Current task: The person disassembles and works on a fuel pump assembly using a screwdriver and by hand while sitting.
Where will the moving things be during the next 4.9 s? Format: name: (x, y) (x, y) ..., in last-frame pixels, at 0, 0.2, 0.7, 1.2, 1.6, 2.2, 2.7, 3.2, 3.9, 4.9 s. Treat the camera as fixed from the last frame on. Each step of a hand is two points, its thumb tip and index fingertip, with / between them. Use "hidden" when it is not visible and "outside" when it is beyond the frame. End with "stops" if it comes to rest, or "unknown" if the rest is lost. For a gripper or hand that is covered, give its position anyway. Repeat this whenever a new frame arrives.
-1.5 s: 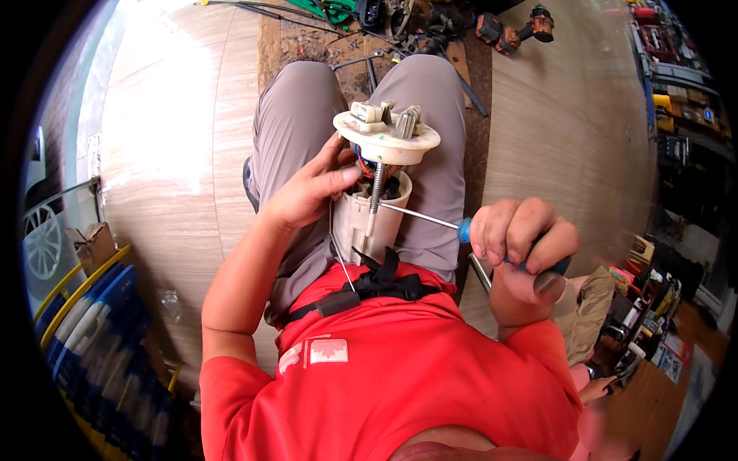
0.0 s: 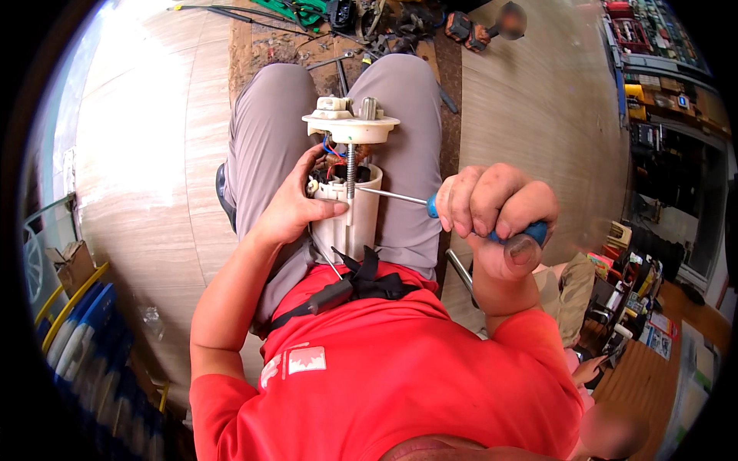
white plastic fuel pump assembly: (347, 179) (346, 178) (344, 179) (341, 179) (337, 178) (329, 179) (331, 178) (331, 179) (330, 171) (333, 168)
blue-handled screwdriver: (436, 205) (434, 201) (433, 194) (426, 215) (427, 220) (425, 228) (451, 198) (439, 208) (447, 218) (452, 206)
left hand: (344, 209)/(328, 146) (346, 208)/(327, 146) (351, 209)/(320, 144) (349, 206)/(313, 142) (346, 207)/(312, 147) (331, 181)/(320, 157) (330, 181)/(315, 157) (327, 179)/(315, 157) (309, 185)/(307, 145) (327, 174)/(317, 143)
right hand: (526, 269)/(505, 232) (520, 257)/(500, 225) (462, 223)/(476, 200) (451, 259)/(454, 224) (450, 263)/(457, 229) (440, 279)/(450, 243) (481, 215)/(477, 195) (463, 243)/(461, 221) (469, 261)/(475, 228) (481, 234)/(486, 205)

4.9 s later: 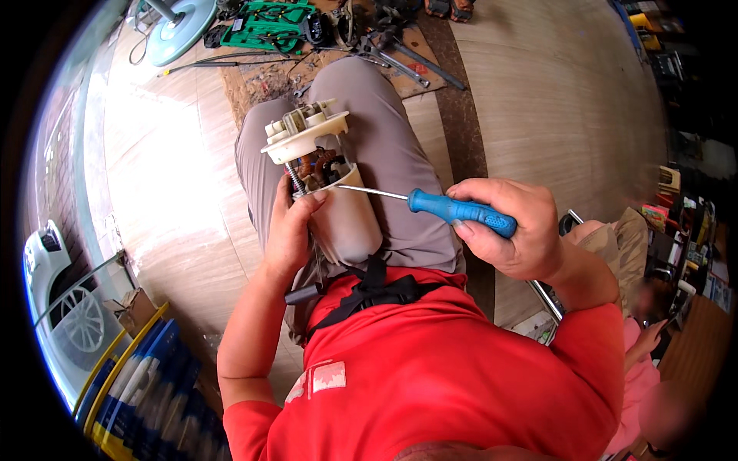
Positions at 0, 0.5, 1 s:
blue-handled screwdriver: (420, 201) (396, 202) (390, 200)
right hand: (462, 223)/(457, 190) (432, 244)/(419, 210) (431, 239)/(416, 207)

